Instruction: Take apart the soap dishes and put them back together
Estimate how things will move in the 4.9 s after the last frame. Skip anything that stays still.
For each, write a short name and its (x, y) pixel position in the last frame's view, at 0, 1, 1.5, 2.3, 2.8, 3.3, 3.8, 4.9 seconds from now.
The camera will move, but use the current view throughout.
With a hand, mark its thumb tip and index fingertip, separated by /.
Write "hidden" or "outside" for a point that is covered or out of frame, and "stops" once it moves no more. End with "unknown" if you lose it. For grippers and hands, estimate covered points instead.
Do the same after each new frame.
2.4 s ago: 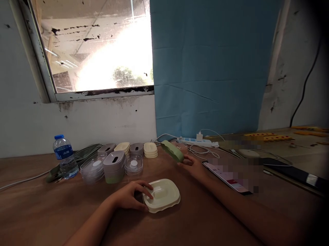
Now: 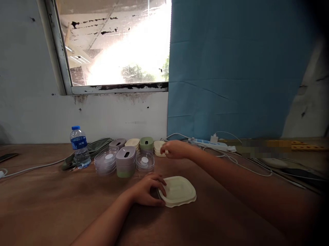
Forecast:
cream soap dish tray: (177, 191) (166, 140) (165, 141) stops
pink slotted soap dish shell: (193, 149) (193, 149) (193, 149) (190, 149) (186, 151) (178, 191) (179, 194) (178, 194)
clear soap dish lid with sticker: (193, 146) (193, 146) (193, 146) (190, 145) (186, 148) (179, 184) (181, 182) (147, 156)
left hand: (164, 208)/(167, 197) (147, 167)/(147, 171) (147, 168)/(147, 171) (147, 167)/(147, 171) (147, 169)/(147, 172) (162, 194)/(164, 175) (166, 208)/(164, 169) (153, 160)/(154, 160)
right hand: (168, 155)/(162, 156) (167, 146)/(167, 143) unknown

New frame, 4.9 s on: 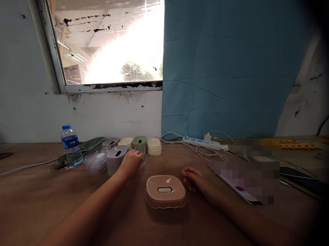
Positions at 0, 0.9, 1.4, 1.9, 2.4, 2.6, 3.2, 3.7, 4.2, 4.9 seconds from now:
pink slotted soap dish shell: (166, 191) (166, 191) (169, 184) (162, 171) (158, 176) stops
cream soap dish tray: (165, 191) (166, 190) (170, 186) (170, 191) (184, 176) (188, 163) (183, 149) (155, 135) (153, 140) (153, 140)
left hand: (143, 159)/(144, 158) (159, 188)/(160, 177) (161, 208)/(164, 190) (154, 181)/(155, 182) (150, 173)/(149, 181) (149, 172)/(148, 180) (149, 172)/(151, 174) (151, 174)/(152, 174) stops
right hand: (182, 171)/(184, 174) (186, 215)/(171, 176) (182, 195)/(176, 165) (187, 195)/(176, 165) (195, 167)/(191, 168) (200, 155)/(193, 164) (185, 159)/(185, 156) (156, 141)/(155, 138) (158, 147)/(155, 142) (158, 148)/(155, 144)

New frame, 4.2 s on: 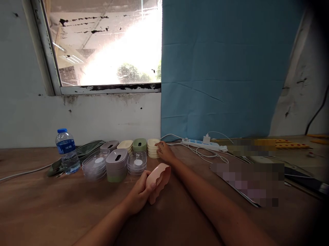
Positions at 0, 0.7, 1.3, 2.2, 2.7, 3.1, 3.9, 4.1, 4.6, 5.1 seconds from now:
pink slotted soap dish shell: (158, 182) (158, 181) (158, 181) (161, 167) (155, 162) stops
left hand: (156, 181)/(156, 179) (156, 180)/(156, 179) (157, 193)/(156, 179) (174, 186)/(170, 175) (165, 175)/(162, 168) (160, 187)/(161, 182) (133, 186)/(130, 191) (133, 186)/(130, 190) (131, 185)/(129, 189) (133, 183)/(129, 188)
right hand: (158, 150)/(155, 145) (158, 151)/(155, 147) (168, 148)/(166, 142) (191, 168)/(191, 168) (188, 172)/(188, 172) (188, 172)/(188, 175) (192, 181)/(197, 182) (193, 185)/(198, 185) (192, 186)/(197, 186) (198, 177)/(204, 179)

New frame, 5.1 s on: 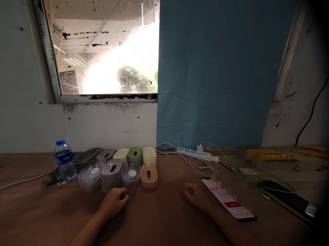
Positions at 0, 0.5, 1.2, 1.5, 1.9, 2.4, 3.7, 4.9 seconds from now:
pink slotted soap dish shell: (149, 175) (149, 175) (149, 175) (149, 175) (149, 173) (150, 173) (145, 203) (142, 193)
cream soap dish tray: (149, 152) (149, 152) (149, 152) (149, 152) (149, 152) (149, 152) (148, 152) (165, 180)
left hand: (125, 195)/(121, 200) (124, 195)/(120, 202) (129, 198)/(125, 206) (147, 217)/(144, 219) (155, 191)/(159, 185) (158, 187)/(158, 184) (136, 204)/(134, 207) (136, 203)/(139, 196)
right hand: (187, 190)/(192, 193) (188, 188)/(193, 192) (187, 190)/(193, 193) (185, 195)/(191, 197) (183, 201)/(188, 202) (182, 197)/(187, 200) (147, 159)/(147, 155) (175, 194)/(173, 192)

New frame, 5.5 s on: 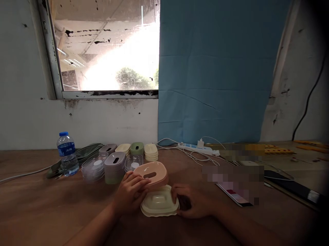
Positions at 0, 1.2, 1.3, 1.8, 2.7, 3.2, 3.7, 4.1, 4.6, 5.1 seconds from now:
pink slotted soap dish shell: (151, 176) (159, 194) (159, 195) (159, 197) (158, 199) stops
clear soap dish lid with sticker: (134, 164) (134, 164) (134, 164) (134, 164) (134, 164) (134, 164) (134, 164) (135, 165) (125, 161) (146, 168)
cream soap dish tray: (160, 201) (162, 212) (162, 213) (162, 213) (161, 216) (160, 216) (159, 202) (158, 199) stops
left hand: (146, 189)/(153, 181) (154, 209)/(161, 200) (155, 209)/(162, 201) (155, 214)/(162, 201) (152, 219)/(162, 207) (153, 219)/(163, 207) (151, 227)/(160, 210) (137, 173)/(142, 167) (134, 159)/(133, 156) (130, 164)/(126, 160)
right hand: (181, 213)/(176, 205) (181, 212)/(173, 196) (181, 211)/(174, 197) (180, 211)/(173, 197) (180, 214)/(173, 200) (180, 217)/(173, 202) (180, 223)/(175, 206) (180, 218)/(175, 202) (180, 220)/(175, 201) (175, 197)/(171, 182)

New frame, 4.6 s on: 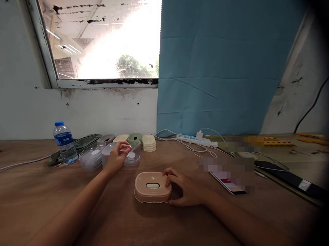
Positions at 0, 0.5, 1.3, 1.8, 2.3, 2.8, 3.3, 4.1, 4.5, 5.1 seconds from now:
pink slotted soap dish shell: (153, 187) (152, 187) (152, 187) (152, 187) (152, 187) (154, 187) (174, 159) (174, 143) (177, 145) (177, 145)
clear soap dish lid with sticker: (122, 151) (142, 157) (150, 175) (152, 179) (152, 180) (153, 180) (174, 155) (175, 139) (177, 141) (177, 141)
left hand: (130, 149)/(129, 146) (125, 153)/(122, 149) (136, 165)/(134, 163) (137, 170)/(137, 171) (138, 172)/(138, 174) (143, 174)/(141, 174) stops
right hand: (173, 205)/(168, 188) (169, 185)/(165, 171) (163, 194)/(158, 170) (167, 186)/(157, 171) (169, 201)/(158, 174) (169, 204)/(161, 176) (174, 167)/(180, 157) (174, 147)/(176, 140) (153, 147)/(153, 140) (155, 146)/(156, 144)

